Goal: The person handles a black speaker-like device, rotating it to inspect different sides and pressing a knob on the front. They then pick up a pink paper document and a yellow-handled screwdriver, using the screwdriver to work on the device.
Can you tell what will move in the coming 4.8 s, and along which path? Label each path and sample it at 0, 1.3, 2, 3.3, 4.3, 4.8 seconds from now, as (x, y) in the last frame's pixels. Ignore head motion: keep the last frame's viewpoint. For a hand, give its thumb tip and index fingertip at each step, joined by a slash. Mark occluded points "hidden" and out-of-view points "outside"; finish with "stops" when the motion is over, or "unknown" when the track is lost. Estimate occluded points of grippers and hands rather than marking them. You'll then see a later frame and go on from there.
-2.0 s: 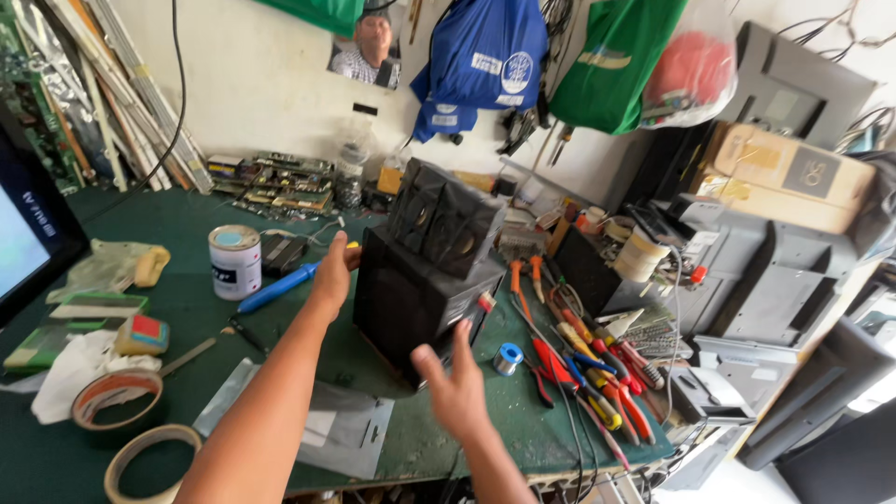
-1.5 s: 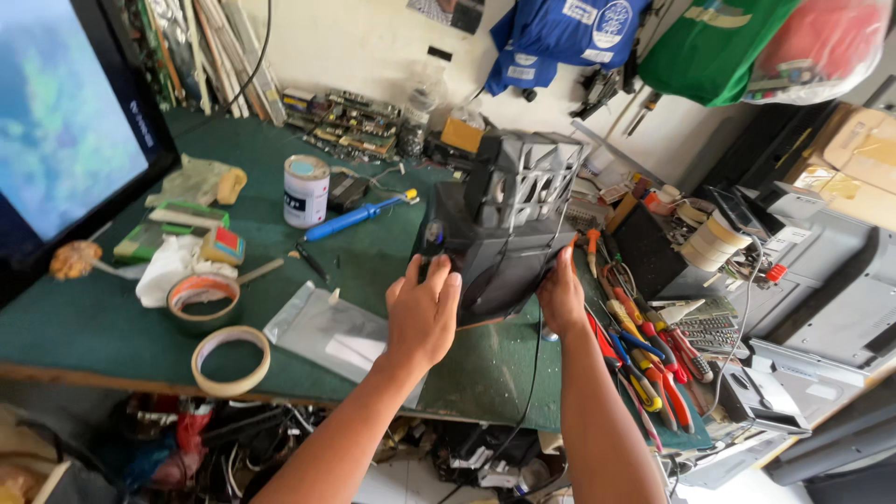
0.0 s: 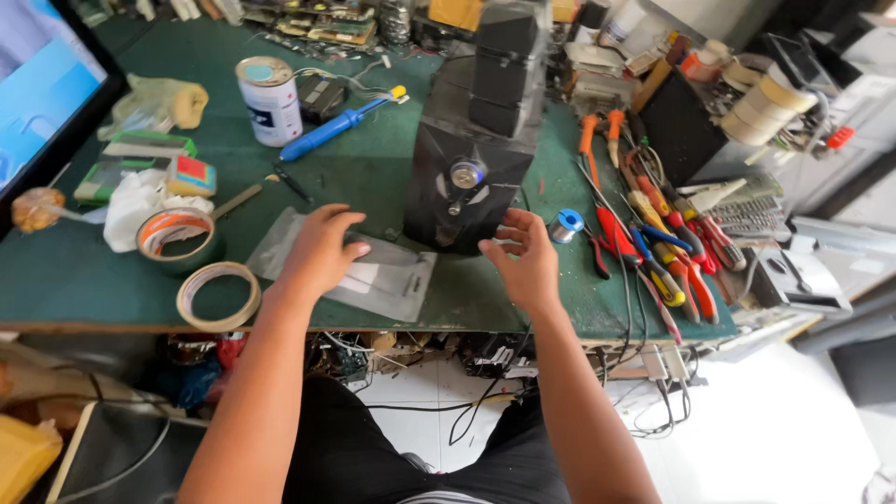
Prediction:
black speaker with small speakers tied on top: (479, 133) (470, 105) (482, 100) stops
left hand: (364, 255)/(363, 224) (435, 169)/(414, 133) (468, 180)/(443, 141) (467, 179)/(469, 152) (450, 164)/(419, 126) (442, 174)/(417, 137)
right hand: (484, 255)/(512, 221) (484, 225)/(495, 205) stops

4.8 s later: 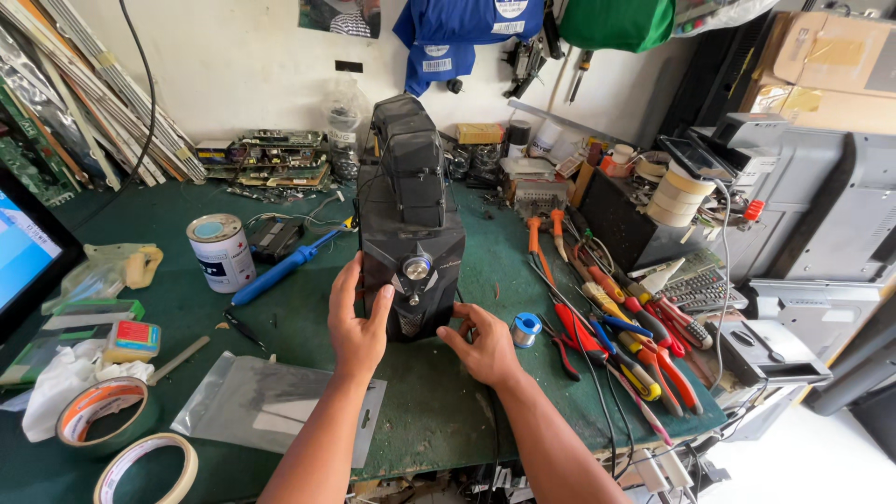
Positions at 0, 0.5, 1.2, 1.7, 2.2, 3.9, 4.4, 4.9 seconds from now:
left hand: (388, 294)/(359, 263) (400, 302)/(356, 268) (418, 311)/(404, 281) (417, 308)/(409, 277) (421, 312)/(399, 294) unknown
right hand: (442, 336)/(452, 313) (443, 338)/(454, 314) (444, 336)/(455, 313) (443, 336)/(455, 313) (444, 338)/(456, 315) (455, 344)/(452, 316) (460, 341)/(456, 314) (452, 345)/(453, 311)

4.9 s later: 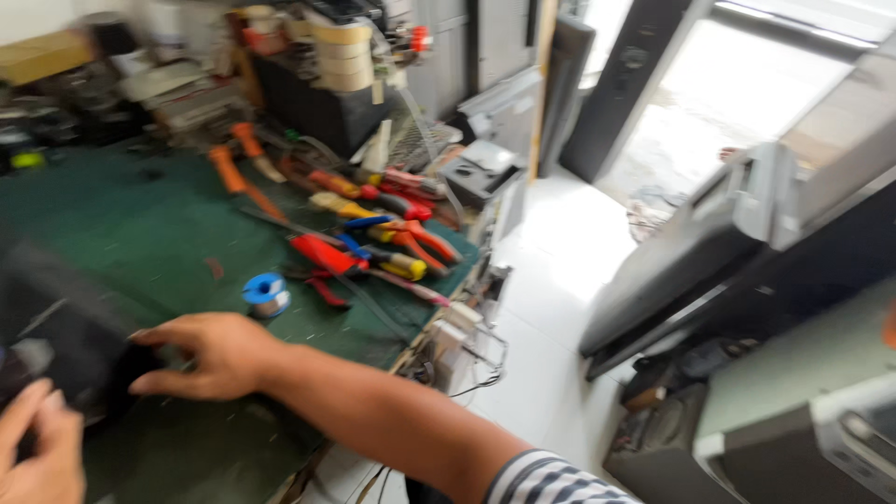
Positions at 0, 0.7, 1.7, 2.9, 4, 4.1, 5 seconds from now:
black speaker with small speakers tied on top: (56, 329) outside outside outside outside outside outside
left hand: (51, 405)/(50, 392) (5, 424)/outside outside outside outside stops
right hand: (134, 401)/(122, 347) (140, 404)/(130, 358) (132, 387)/(125, 322) (105, 392)/(47, 384) (113, 392)/(53, 382) (112, 392)/(53, 382) (119, 390)/(49, 371)

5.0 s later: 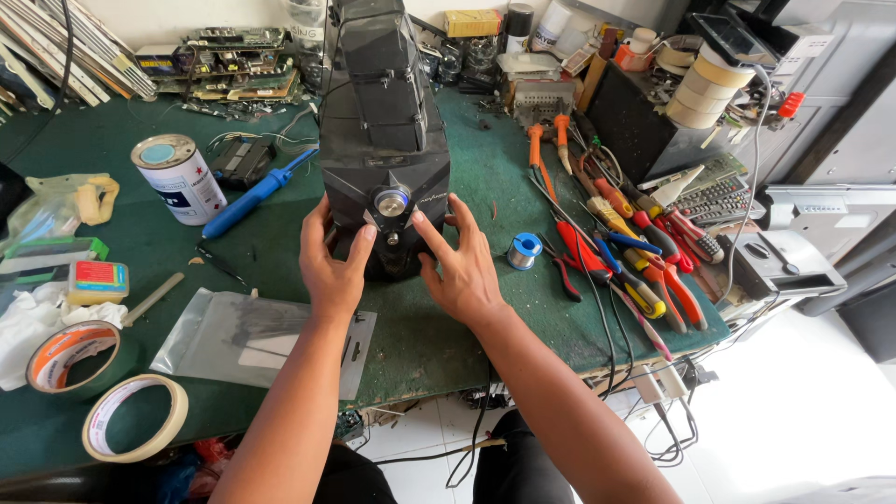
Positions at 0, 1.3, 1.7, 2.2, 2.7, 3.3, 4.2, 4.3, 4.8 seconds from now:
right hand: (426, 259)/(418, 224) (436, 254)/(422, 221) (439, 252)/(424, 221) (439, 254)/(426, 222) (430, 263)/(449, 214) (413, 265)/(420, 221) stops

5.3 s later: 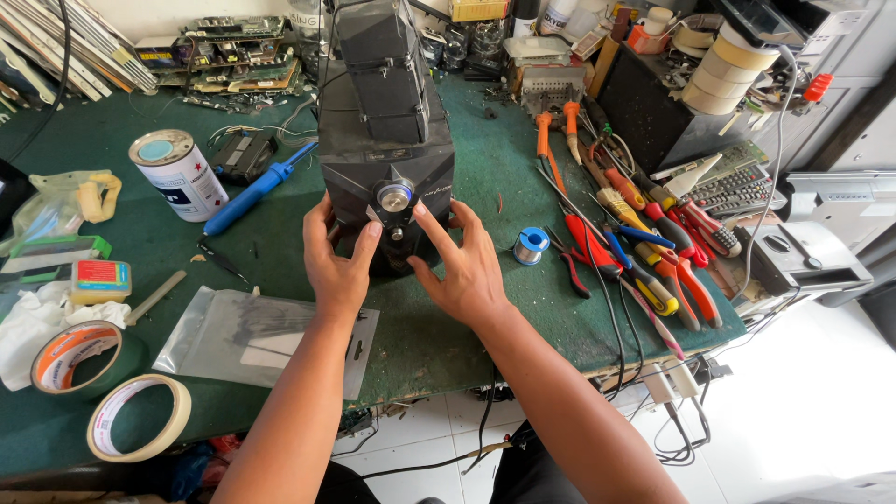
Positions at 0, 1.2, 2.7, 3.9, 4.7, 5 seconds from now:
black speaker with small speakers tied on top: (385, 143) (385, 141) (385, 144) (374, 141) (375, 126) (354, 116)
left hand: (380, 232)/(336, 201) (381, 232)/(337, 201) (360, 229)/(332, 198) (410, 261)/(303, 225) (365, 237)/(307, 196) (332, 219)/(303, 205)
right hand: (415, 261)/(422, 215) (414, 265)/(421, 215) (417, 263)/(450, 203) (458, 247)/(462, 227) (471, 246)/(476, 235) (466, 245)/(471, 237)

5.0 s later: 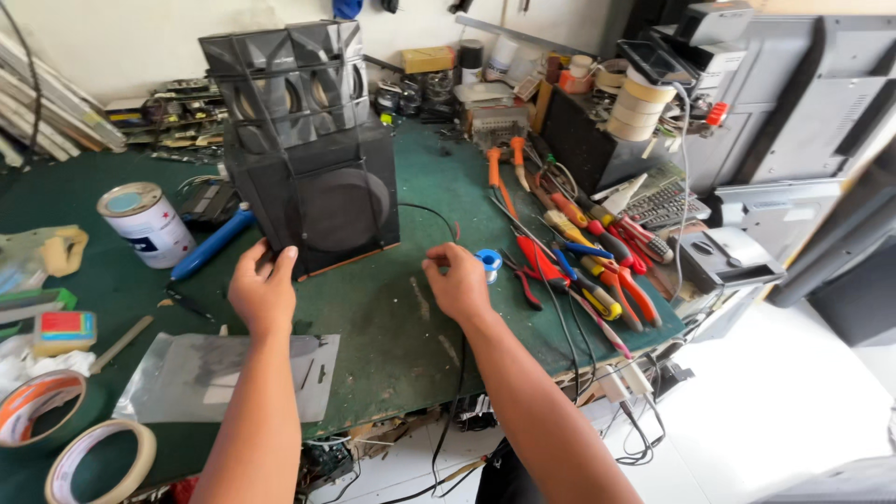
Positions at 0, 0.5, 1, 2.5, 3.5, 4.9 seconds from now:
black speaker with small speakers tied on top: (311, 157) (307, 157) (322, 164) (322, 164) (328, 165) (332, 158)
left hand: (296, 252)/(267, 242) (295, 253)/(266, 241) (285, 245)/(293, 265) (321, 253)/(260, 221) (307, 249)/(256, 203) (306, 232)/(258, 196)
right hand: (425, 267)/(429, 259) (420, 271)/(423, 263) (418, 271)/(420, 265) (417, 278)/(419, 270) (404, 241)/(410, 232) (413, 240)/(415, 237)

